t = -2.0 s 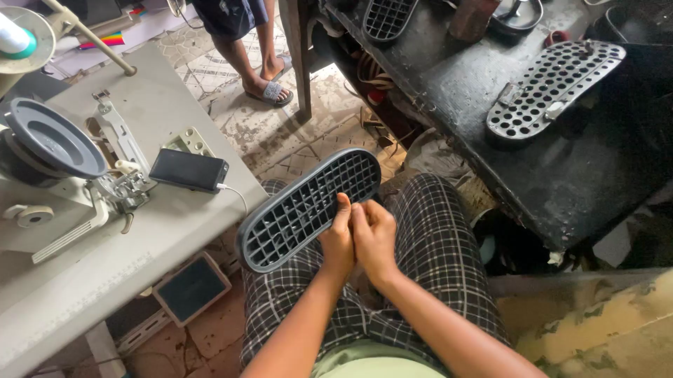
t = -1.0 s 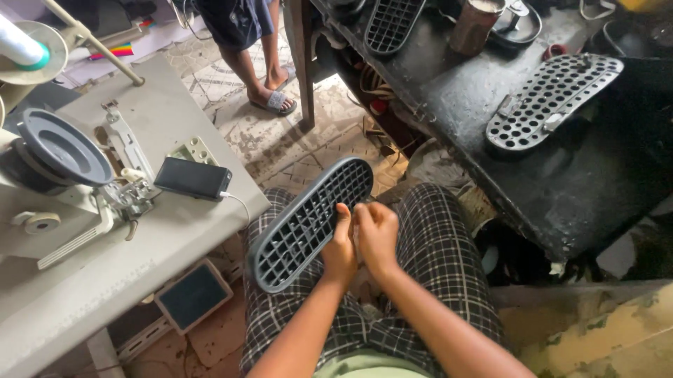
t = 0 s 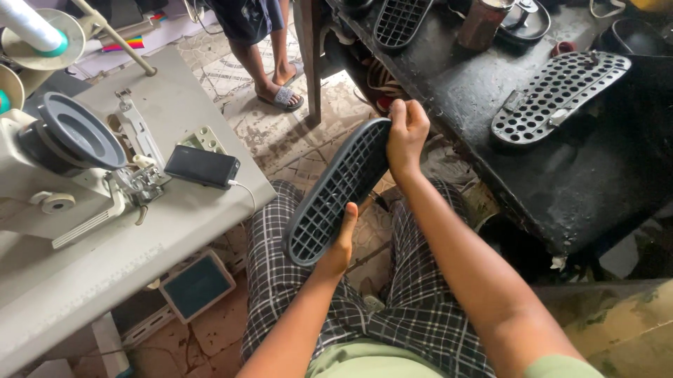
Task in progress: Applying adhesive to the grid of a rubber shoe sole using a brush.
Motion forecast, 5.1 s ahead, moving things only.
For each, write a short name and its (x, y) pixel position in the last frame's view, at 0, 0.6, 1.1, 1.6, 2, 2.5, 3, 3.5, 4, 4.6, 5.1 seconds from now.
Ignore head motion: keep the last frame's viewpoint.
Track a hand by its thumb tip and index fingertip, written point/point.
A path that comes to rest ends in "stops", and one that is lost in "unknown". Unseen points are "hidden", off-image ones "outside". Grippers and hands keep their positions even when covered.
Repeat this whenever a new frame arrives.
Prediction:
black rubber grid sole: (339, 190) (336, 187) (338, 189) (340, 192) (340, 190) (341, 196) (343, 194) (349, 194) (338, 190) (344, 192) (358, 176)
left hand: (350, 206)/(354, 197) (346, 199)/(354, 191) (338, 202)/(357, 197) (344, 204)/(351, 201) (342, 202)/(346, 198) (346, 207)/(349, 204) (342, 203)/(355, 207) (351, 206)/(353, 204) (341, 202)/(357, 207) (350, 204)/(350, 200) (371, 239)/(362, 207)
right hand: (399, 102)/(394, 118) (381, 159)/(384, 174) (361, 190)/(366, 207) (376, 174)/(374, 186) (370, 184)/(367, 197) (367, 193)/(363, 200) (359, 199)/(355, 209) (368, 189)/(366, 200) (363, 195)/(360, 204) (391, 178)/(384, 184) (410, 120)/(402, 128)

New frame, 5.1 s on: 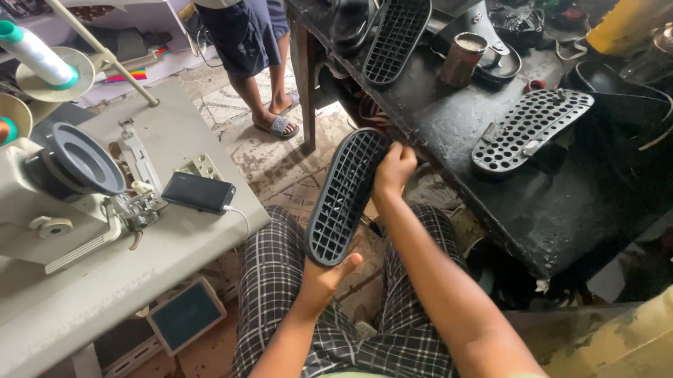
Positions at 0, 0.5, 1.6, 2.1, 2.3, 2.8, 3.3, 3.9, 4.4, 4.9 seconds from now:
black rubber grid sole: (346, 196) (347, 204) (323, 196) (327, 194) (334, 192) (326, 185) (318, 176) (331, 161) (330, 159) (303, 169)
left hand: (359, 256)/(350, 226) (332, 230)/(360, 229) (316, 215)/(328, 221) (317, 212)/(326, 224) (324, 210)/(335, 218) (313, 203)/(329, 205) (312, 200)/(327, 206) (336, 211)/(342, 223) (333, 211)/(339, 223) (307, 198)/(323, 194)
right hand: (397, 144)/(389, 151) (389, 132)/(388, 149) (351, 232)/(357, 236) (351, 238)/(362, 247) (359, 209)/(369, 218) (351, 242)/(362, 249) (351, 235)/(362, 244) (360, 236)/(360, 253) (358, 235)/(361, 252) (351, 219)/(362, 227)

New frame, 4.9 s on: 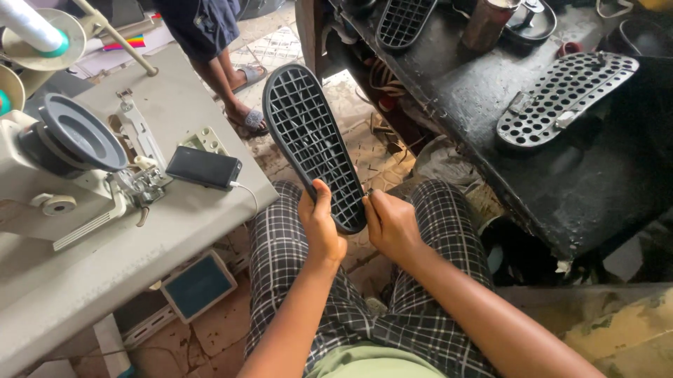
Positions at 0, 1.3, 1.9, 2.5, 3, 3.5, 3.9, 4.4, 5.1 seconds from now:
black rubber grid sole: (313, 147) (353, 184) (365, 190) (343, 141) (339, 135) (332, 133) (337, 135) (335, 125) (341, 135)
small glue brush: (370, 193) (372, 132) hidden hidden hidden hidden hidden hidden hidden
left hand: (318, 178)/(334, 174) (344, 200)/(345, 222) (350, 204)/(363, 210) (332, 165)/(346, 170) (340, 173)/(342, 194) (335, 172)/(350, 176) (345, 177)/(348, 193) (341, 171)/(346, 186) (346, 182)/(352, 195)
right hand: (363, 200)/(375, 208) (372, 133)/(382, 141) (388, 169)/(399, 182) (375, 189)/(386, 202) (376, 206)/(379, 224) (391, 199)/(397, 219) (371, 215)/(375, 235) (389, 202)/(393, 221) (372, 205)/(374, 224)

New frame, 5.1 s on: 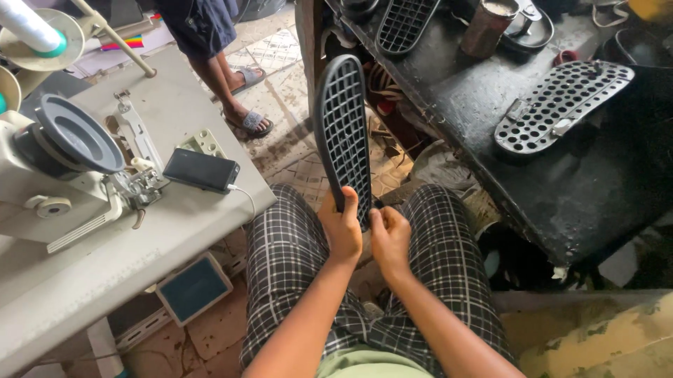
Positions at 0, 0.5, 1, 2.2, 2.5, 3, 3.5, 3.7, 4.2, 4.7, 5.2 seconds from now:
black rubber grid sole: (343, 140) (353, 140) (328, 147) (310, 200) (312, 200) (323, 202) (335, 204) (333, 206) (369, 129) (549, 14) (546, 57)
left hand: (348, 187)/(354, 200) (356, 194)/(355, 203) (341, 195)/(347, 205) (341, 204)/(350, 188) (344, 210)/(341, 199) (345, 206)/(352, 197) (352, 207)/(354, 202) (348, 208)/(354, 201) (380, 157)/(373, 147) (501, 70)/(492, 60) (525, 63)/(485, 73)
right hand: (374, 210)/(376, 228) (366, 222)/(366, 238) (387, 216)/(393, 228) (419, 125)/(411, 136) (401, 175)/(402, 186) (374, 191)/(372, 205) (386, 182)/(384, 201) (377, 194)/(377, 212) (514, 167)/(504, 188) (599, 161)/(598, 177) (595, 163)/(595, 184)

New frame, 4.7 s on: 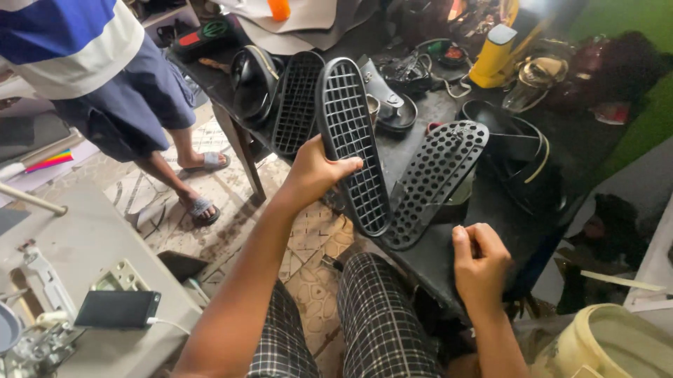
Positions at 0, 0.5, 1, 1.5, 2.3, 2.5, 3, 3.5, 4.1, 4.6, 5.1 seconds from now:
black rubber grid sole: (352, 145) (376, 166) (383, 173) (376, 171) stops
small adhesive tin can with lid: (371, 111) (371, 111) (371, 111) (361, 122) (235, 128) (228, 132) (275, 150) (303, 195) (291, 205) (297, 206) (275, 194)
small glue brush: hidden hidden (455, 220) (445, 227) (437, 228) stops
left hand: (359, 162)/(353, 152) (385, 147)/(361, 153) (371, 140)/(370, 148) (371, 134)/(343, 107) (226, 126)/(215, 108) (210, 125)/(210, 110) (261, 134)/(265, 126) (310, 189)/(298, 141) (279, 221)/(274, 148) (323, 230)/(274, 170) (300, 212)/(275, 173)
right hand: (460, 227)/(463, 240) (460, 226)/(465, 244) (456, 223)/(459, 232) (449, 227)/(450, 230) (453, 227)/(453, 226) (452, 228)/(452, 226) (454, 226)/(452, 225) (321, 190)/(313, 171) (315, 158)/(315, 169) (345, 157)/(332, 168) (349, 184)/(323, 193)

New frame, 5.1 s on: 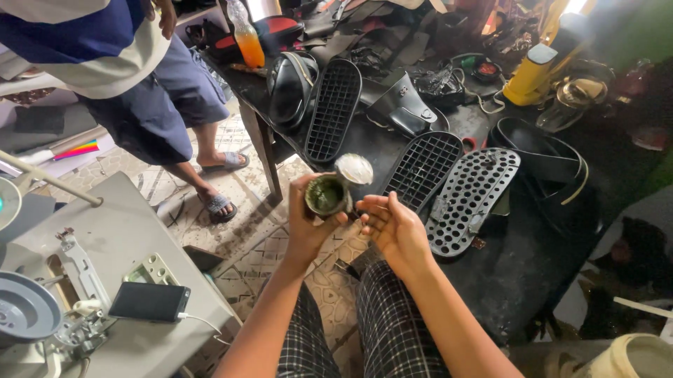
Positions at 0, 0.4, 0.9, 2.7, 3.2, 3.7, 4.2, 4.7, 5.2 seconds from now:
small adhesive tin can with lid: (327, 198) (299, 144) (272, 105) (248, 64) (248, 63) (242, 67) stops
left hand: (351, 218)/(324, 177) (312, 159)/(286, 132) (275, 111)/(243, 96) (254, 76)/(234, 64) (257, 86)/(231, 74) (297, 212)/(296, 215) (320, 247)/(327, 256) (429, 199)/(414, 149) (433, 208)/(410, 140)
right hand: (396, 191)/(368, 199) (503, 254)/(488, 259) (525, 286)/(512, 298) unknown

